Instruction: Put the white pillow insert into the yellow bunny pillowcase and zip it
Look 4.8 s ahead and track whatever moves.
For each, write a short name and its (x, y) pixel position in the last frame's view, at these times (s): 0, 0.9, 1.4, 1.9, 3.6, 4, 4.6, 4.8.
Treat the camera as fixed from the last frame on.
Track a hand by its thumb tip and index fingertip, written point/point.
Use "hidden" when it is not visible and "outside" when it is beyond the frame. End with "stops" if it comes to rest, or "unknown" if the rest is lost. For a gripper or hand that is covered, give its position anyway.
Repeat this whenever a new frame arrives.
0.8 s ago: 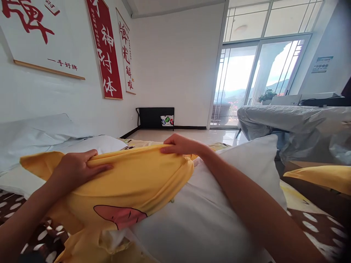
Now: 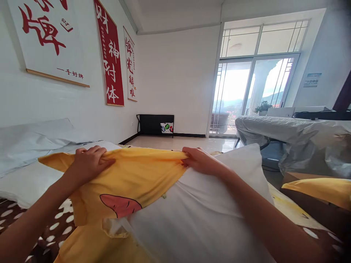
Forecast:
yellow bunny pillowcase: (121, 186) (125, 190) (129, 196) (127, 200) (151, 168) (152, 166) (171, 159) (171, 154)
white pillow insert: (200, 208) (206, 218) (208, 216) (205, 212) (184, 222) (182, 221) (174, 192) (170, 183)
left hand: (113, 158)/(107, 158) (179, 166)/(181, 164) (186, 176)/(187, 175) (176, 240)/(178, 230) (142, 207)/(146, 203) (156, 197)/(157, 192) (154, 177)/(151, 177) (157, 167)/(156, 163)
right hand: (184, 160)/(187, 163) (193, 194)/(185, 182) (186, 181)/(185, 184) (187, 178)/(186, 178) (187, 194)/(185, 183) (200, 183)/(202, 187) (201, 181)/(203, 178) (195, 172)/(194, 163)

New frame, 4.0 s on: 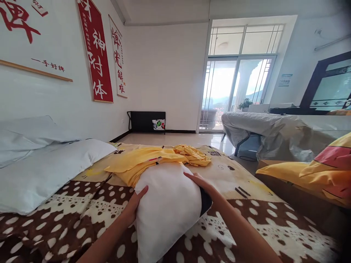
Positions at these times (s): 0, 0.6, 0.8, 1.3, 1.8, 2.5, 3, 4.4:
yellow bunny pillowcase: (141, 161) (161, 153) (160, 149) (160, 152) (161, 153) (162, 156) (160, 159) (160, 162)
white pillow insert: (167, 205) (162, 182) (158, 174) (161, 164) stops
left hand: (145, 188)/(147, 184) (144, 171)/(142, 171) (147, 162)/(146, 158) (160, 171)/(167, 167) (151, 167)/(157, 164) (136, 158)/(134, 167) (158, 167)/(159, 166) (136, 180)/(131, 184)
right hand: (186, 173)/(188, 177) (187, 171)/(189, 169) (182, 164)/(182, 156) (158, 173)/(156, 175) (181, 166)/(177, 160) (193, 167)/(185, 163) (193, 172)/(188, 175) (193, 170)/(194, 168)

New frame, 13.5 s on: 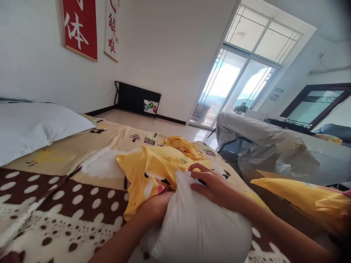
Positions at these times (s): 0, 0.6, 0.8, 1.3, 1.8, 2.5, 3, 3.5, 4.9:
yellow bunny pillowcase: (151, 168) (164, 166) (161, 167) (161, 166) (160, 162) (163, 167) (162, 167) (161, 167) (165, 167)
white pillow insert: (195, 226) (198, 245) (198, 242) (199, 237) (193, 224) (201, 246) (199, 248) (199, 242) (211, 225)
left hand: (187, 203)/(193, 204) (173, 184)/(174, 182) (176, 190)/(179, 193) (172, 186)/(174, 185) (176, 176)/(177, 177) (178, 196)/(176, 196) (182, 189)/(182, 190) (175, 182)/(175, 183) (167, 222)/(167, 229)
right hand: (192, 183)/(191, 182) (196, 216)/(203, 223) (193, 210)/(198, 217) (192, 199)/(201, 207) (185, 188)/(189, 192) (203, 210)/(210, 222) (203, 215)/(211, 228) (199, 204)/(206, 215) (218, 183)/(214, 185)

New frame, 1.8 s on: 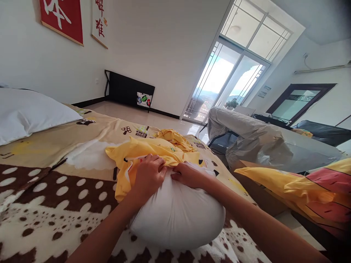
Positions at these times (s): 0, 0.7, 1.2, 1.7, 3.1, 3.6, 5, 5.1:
yellow bunny pillowcase: (151, 153) (155, 159) (153, 159) (153, 159) (157, 159) (161, 156) (157, 154) (156, 154)
white pillow insert: (178, 208) (184, 226) (182, 228) (183, 223) (194, 208) (206, 205) (194, 205) (195, 205)
left hand: (164, 165)/(165, 167) (165, 184)/(163, 184) (169, 178)/(170, 179) (163, 172)/(163, 173) (152, 206)/(152, 213) (179, 198)/(181, 185) (177, 178)/(175, 178) (179, 182)/(177, 180)
right hand: (173, 176)/(177, 181) (187, 195)/(193, 205) (187, 200)/(194, 210) (185, 190)/(191, 200) (204, 171)/(200, 173) (211, 172)/(207, 173) (199, 169)/(196, 171) (198, 169)/(194, 171)

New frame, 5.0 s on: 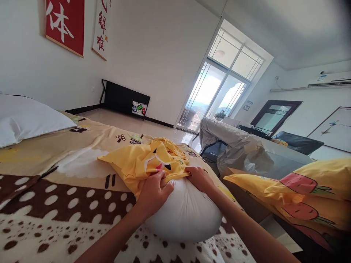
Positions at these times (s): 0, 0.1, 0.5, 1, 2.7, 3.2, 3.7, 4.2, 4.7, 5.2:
yellow bunny pillowcase: (151, 161) (150, 161) (151, 163) (153, 161) (169, 160) (181, 156) (180, 163) (169, 178) (159, 196) (152, 194)
white pillow insert: (184, 208) (184, 208) (186, 211) (190, 209) (203, 215) (215, 216) (223, 226) (215, 238) (202, 243) outside
left hand: (168, 182)/(166, 182) (169, 186)/(168, 184) (166, 190)/(167, 193) (155, 193)/(162, 190) (175, 186)/(180, 180) (188, 178)/(193, 179) (213, 203)/(211, 199) (196, 226)/(198, 229) (151, 222)/(152, 229) (124, 233)/(119, 246)
right hand: (189, 175)/(187, 177) (188, 175)/(185, 177) (192, 177)/(187, 178) (198, 177)/(192, 177) (214, 189)/(209, 186) unknown

